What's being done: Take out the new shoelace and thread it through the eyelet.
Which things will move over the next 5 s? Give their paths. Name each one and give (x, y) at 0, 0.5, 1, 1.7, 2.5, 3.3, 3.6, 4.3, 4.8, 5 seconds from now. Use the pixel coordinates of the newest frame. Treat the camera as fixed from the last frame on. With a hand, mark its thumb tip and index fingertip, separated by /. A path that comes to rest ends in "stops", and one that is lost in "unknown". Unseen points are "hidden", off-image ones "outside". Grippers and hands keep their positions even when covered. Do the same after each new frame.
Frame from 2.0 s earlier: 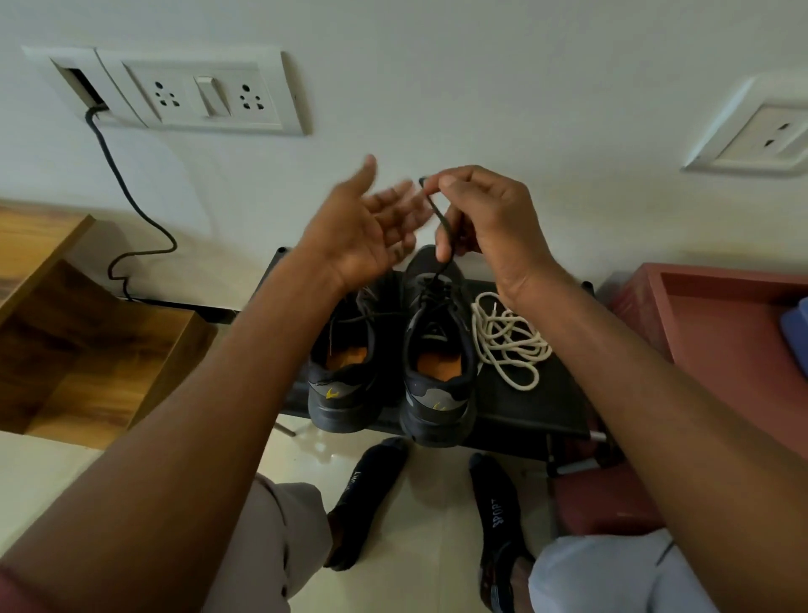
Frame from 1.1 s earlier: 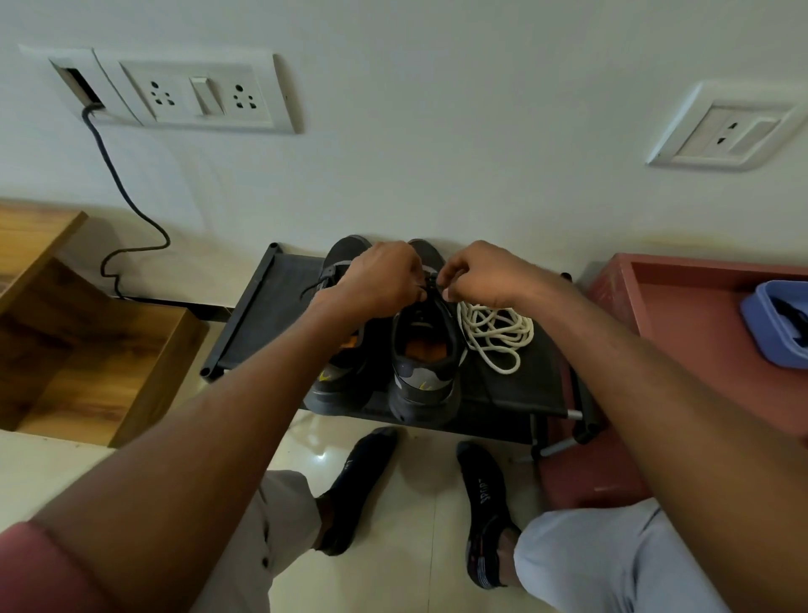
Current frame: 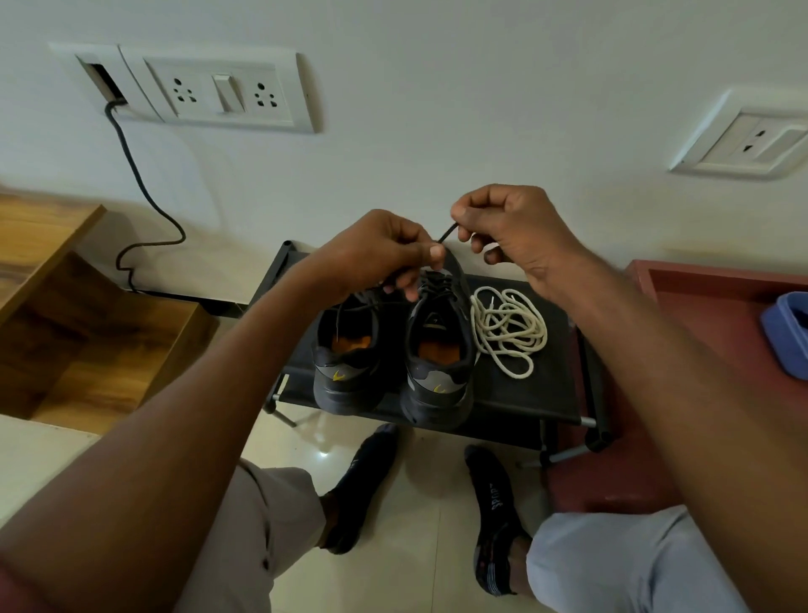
black shoelace of sneaker: (439, 243) (448, 260) (451, 308) (452, 310) (472, 245) (473, 285) (453, 299) (438, 283) stops
left hand: (438, 248)/(433, 265) (441, 262)/(439, 269) (433, 305)/(441, 313) (444, 306)/(445, 317) (475, 249)/(478, 260) (446, 267)/(448, 266) (427, 305)/(420, 301) (419, 274)/(430, 269) (417, 273)/(432, 273) (416, 281)/(424, 276)
right hand: (459, 212)/(456, 215) (464, 237)/(461, 242) (463, 308)/(460, 307) (466, 311)/(467, 308) (505, 184)/(500, 179) (499, 209)/(500, 224) (502, 299)/(511, 300) (455, 276)/(448, 271) stops

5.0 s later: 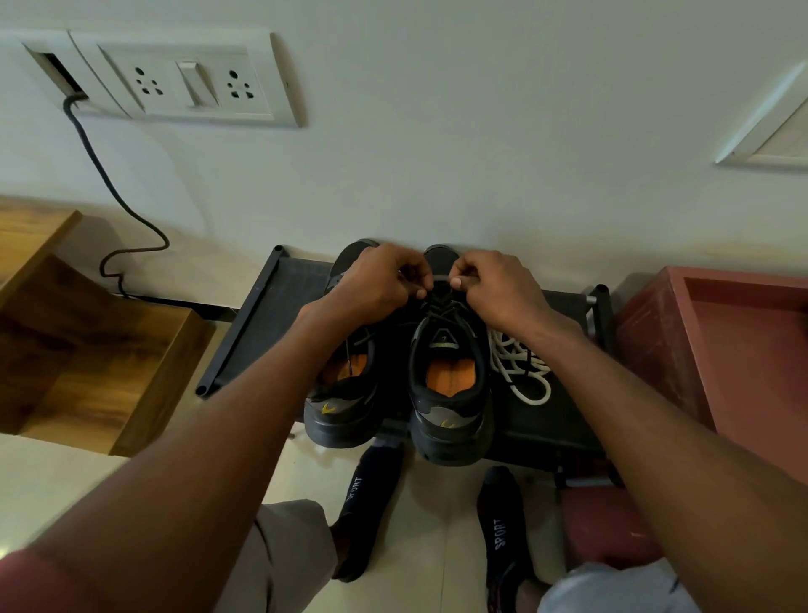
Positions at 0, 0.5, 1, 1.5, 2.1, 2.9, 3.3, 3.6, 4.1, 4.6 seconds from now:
left hand: (417, 293)/(426, 288) (428, 277)/(437, 281) (419, 293)/(432, 292) (428, 300)/(429, 291) (431, 290)/(439, 291) (426, 294)/(429, 289) (427, 309)/(436, 305) (432, 295)/(443, 298) (425, 310)/(431, 304) (422, 301)/(427, 296)
right hand: (458, 282)/(451, 284) (466, 298)/(456, 291) (460, 289)/(455, 291) (459, 299)/(454, 296) (470, 299)/(461, 294) (469, 300)/(463, 297) (455, 301)/(451, 300) (472, 313)/(463, 305) (467, 309)/(460, 301) (463, 297)/(462, 293)

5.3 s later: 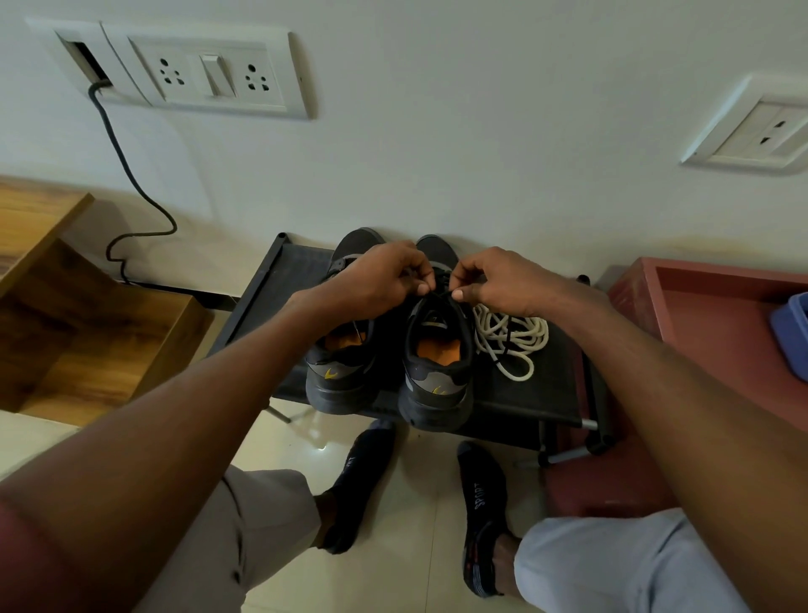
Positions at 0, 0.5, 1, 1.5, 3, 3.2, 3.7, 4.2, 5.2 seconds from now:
black shoelace of sneaker: (439, 289) (439, 288) (437, 283) (433, 292) (449, 232) (468, 237) (486, 168) (478, 102) (462, 256)
left hand: (422, 288)/(431, 289) (412, 300)/(422, 292) (411, 283)/(418, 282) (411, 308)/(410, 298) (459, 144)/(449, 190) (497, 189)/(465, 231) (488, 187)/(507, 218) (469, 176)/(465, 218) (421, 262)/(449, 262)
right hand: (454, 293)/(451, 293) (458, 294)/(452, 283) (459, 288)/(454, 283) (466, 317)/(460, 308) (475, 182)/(457, 220) (477, 168)/(485, 199) (518, 0)/(500, 46) outside (453, 266)/(451, 292)

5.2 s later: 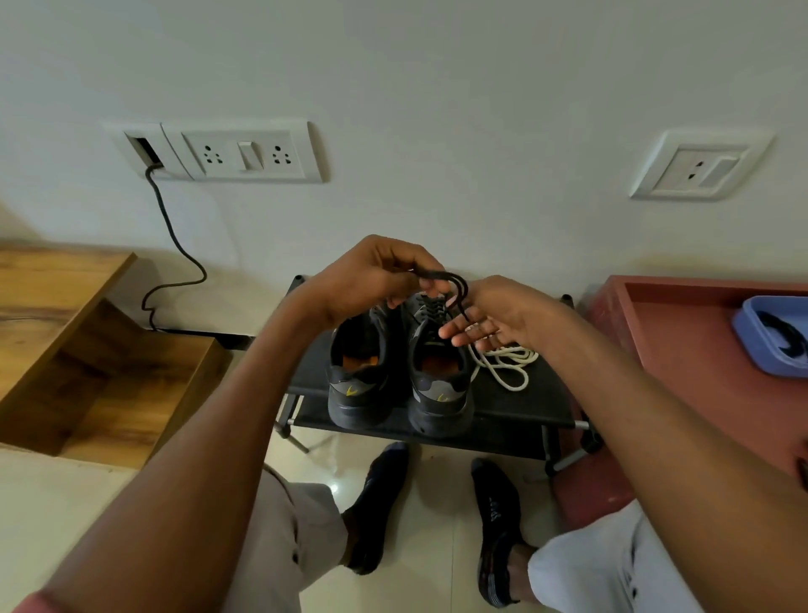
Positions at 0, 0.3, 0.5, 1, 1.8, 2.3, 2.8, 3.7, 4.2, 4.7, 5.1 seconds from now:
black shoelace of sneaker: (454, 284) (433, 333) (431, 322) (407, 299) (382, 300) (443, 255) (433, 261) (438, 241) (439, 258) (434, 308) (438, 298)
left hand: (422, 290)/(444, 289) (397, 336)/(446, 322) (390, 310)/(394, 302) (416, 257)/(421, 286) (370, 278)/(365, 292) (427, 225)/(441, 250) (427, 264)/(419, 256) (428, 233)/(438, 244) (412, 257)/(409, 273) (413, 307)/(420, 299) (427, 302)/(423, 306)
right hand: (449, 293)/(449, 315) (462, 320)/(451, 314) (474, 313)/(467, 316) (410, 282)/(412, 277) (386, 301)/(407, 339) (461, 223)/(477, 217) (443, 266)/(438, 274) (485, 213)/(488, 248) (482, 265)/(481, 269) (452, 315)/(448, 308) (458, 280)/(462, 289)

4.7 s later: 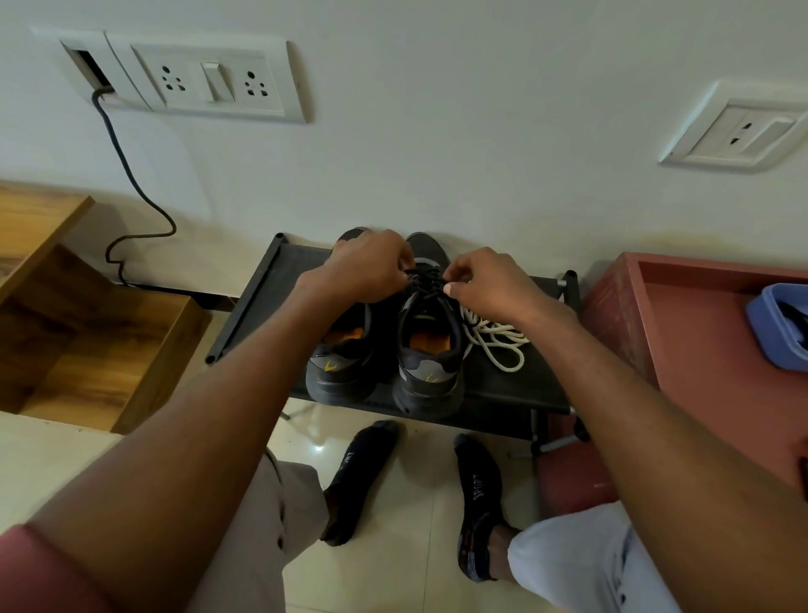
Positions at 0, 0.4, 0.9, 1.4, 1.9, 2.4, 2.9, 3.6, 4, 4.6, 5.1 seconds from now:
black shoelace of sneaker: (428, 278) (433, 267) (437, 279) (428, 280) (434, 292) (435, 255) (441, 257) (436, 256) (433, 264) (423, 262) (430, 288)
left hand: (405, 276)/(412, 268) (421, 271)/(415, 275) (423, 280)/(417, 281) (407, 262)/(386, 277) (388, 252)/(396, 255) (426, 250)/(429, 247) (429, 253)/(426, 256) (430, 256)/(425, 247) (422, 260)/(424, 255) (420, 264)/(417, 258) (385, 255)/(377, 261)
right hand: (447, 287)/(443, 278) (457, 248)/(461, 258) (448, 284)/(452, 278) (459, 278)/(459, 284) (471, 284)/(465, 283) (447, 264)/(431, 245) (455, 245)/(442, 254) (443, 247)/(440, 258) (443, 267)/(436, 274) (427, 268)/(435, 258) (496, 305)/(492, 305)

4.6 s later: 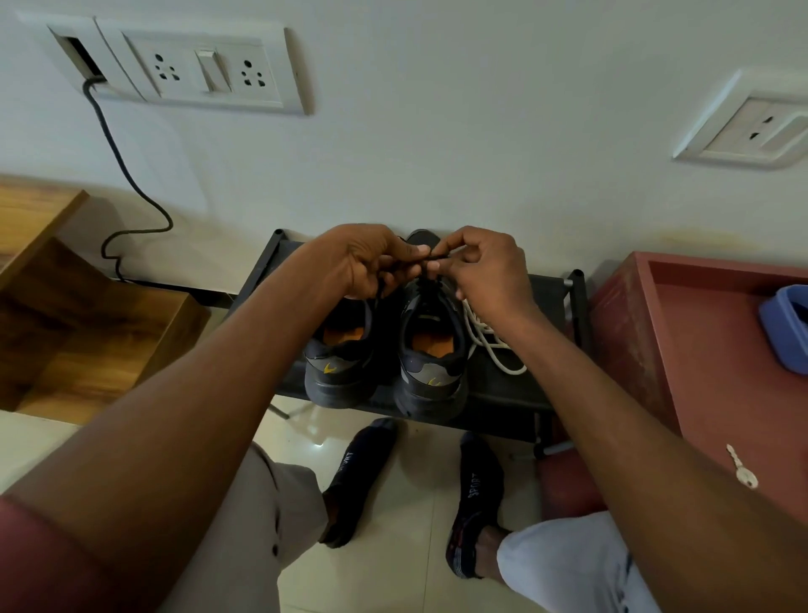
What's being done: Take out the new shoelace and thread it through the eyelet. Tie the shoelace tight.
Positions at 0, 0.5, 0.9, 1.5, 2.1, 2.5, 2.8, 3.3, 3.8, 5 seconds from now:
black shoelace of sneaker: (427, 262) (433, 286) (429, 287) (433, 282) (425, 282) (425, 282) (432, 289) (434, 290) (427, 285) (427, 285)
spare black shoelace: (802, 313) (802, 313) (802, 313) (802, 313) (802, 313) (802, 313) (802, 313) (802, 313) (802, 313) outside
left hand: (423, 263)/(420, 257) (387, 253)/(379, 260) (355, 254)/(355, 261) (400, 267)/(424, 271) (395, 270)/(405, 273) (386, 268)/(395, 261) (404, 296)/(401, 288) (414, 289)/(405, 286) (616, 240)/(613, 238) (805, 312)/(792, 258)
right hand: (430, 267)/(439, 257) (501, 306)/(497, 306) (507, 317)/(504, 313) (477, 292)/(456, 286) (434, 302)/(441, 297) (439, 302)/(445, 294) (468, 309)/(469, 310) (466, 317)/(466, 307) (665, 248)/(646, 238) outside

